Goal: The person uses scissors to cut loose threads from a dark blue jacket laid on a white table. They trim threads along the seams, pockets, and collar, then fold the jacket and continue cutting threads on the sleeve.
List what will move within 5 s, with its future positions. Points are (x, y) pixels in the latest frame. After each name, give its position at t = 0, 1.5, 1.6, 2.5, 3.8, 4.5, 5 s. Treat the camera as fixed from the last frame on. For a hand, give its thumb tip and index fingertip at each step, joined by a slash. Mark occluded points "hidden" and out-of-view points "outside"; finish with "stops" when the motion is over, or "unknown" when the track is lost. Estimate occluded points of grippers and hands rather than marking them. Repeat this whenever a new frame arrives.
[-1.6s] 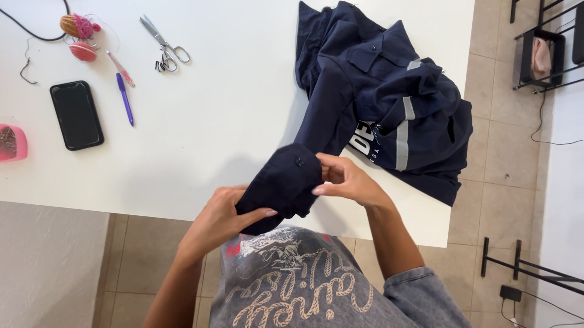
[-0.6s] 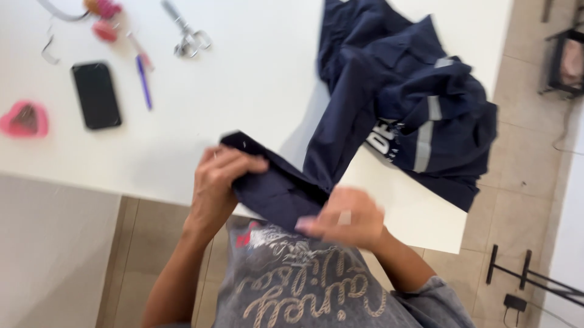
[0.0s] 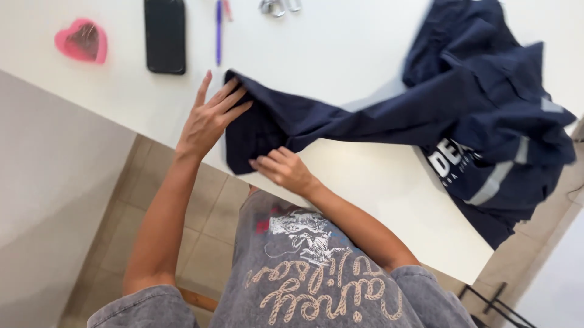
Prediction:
dark blue jacket: (456, 114) (438, 100) (438, 99) (434, 97) (415, 98) (408, 91) (410, 93)
left hand: (242, 108)/(250, 104) (254, 136)/(254, 137) (249, 134)/(250, 131) (248, 144)/(258, 130) (261, 143)/(256, 130) (263, 140)/(250, 136) (249, 136)/(248, 135)
right hand: (252, 164)/(255, 164) (260, 145)/(256, 142) (260, 145)/(252, 138) (258, 115)/(251, 115) (256, 129)/(259, 124) (308, 3)/(307, 10) (299, 124)/(288, 114)

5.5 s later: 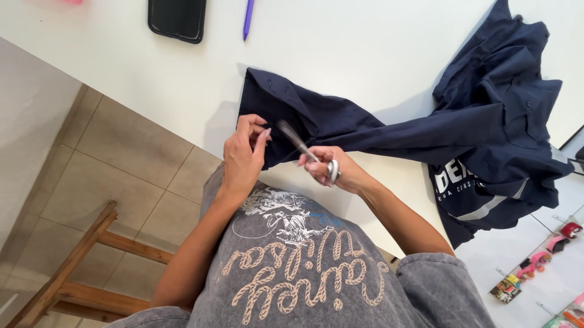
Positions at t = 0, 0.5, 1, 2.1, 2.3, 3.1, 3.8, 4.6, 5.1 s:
silver metal scissors: (310, 155) (305, 140) (295, 175) (359, 137) (341, 146) (321, 183) (317, 177) (397, 87) (405, 9)
left hand: (266, 129)/(263, 123) (268, 135)/(264, 132) (262, 156)/(256, 154) (313, 145)/(302, 141) (309, 143)/(308, 140) (302, 137)/(300, 141) (305, 144)/(303, 148) (135, 236)/(121, 235) (252, 183)/(263, 171)
right hand: (308, 166)/(302, 162) (299, 150)/(297, 150) (295, 177)/(292, 187) (335, 145)/(345, 133) (324, 153)/(334, 142) (319, 191)/(310, 191) (309, 184)/(309, 187) (376, 109)/(392, 97) (365, 77)/(360, 51)

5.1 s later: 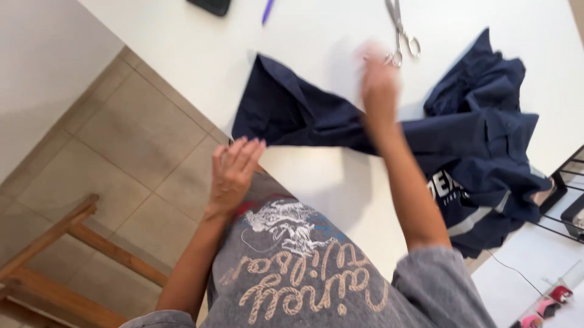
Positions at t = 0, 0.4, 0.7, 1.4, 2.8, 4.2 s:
left hand: (250, 154)/(262, 143) (262, 143)/(263, 142) (258, 136)/(258, 134) (260, 132)/(254, 134) (242, 102)/(224, 74) (275, 132)/(281, 103)
right hand: (366, 77)/(364, 51) (288, 95)/(277, 82) (279, 93)/(270, 82) (274, 120)/(264, 104) (284, 108)/(273, 87) (277, 159)/(282, 156)

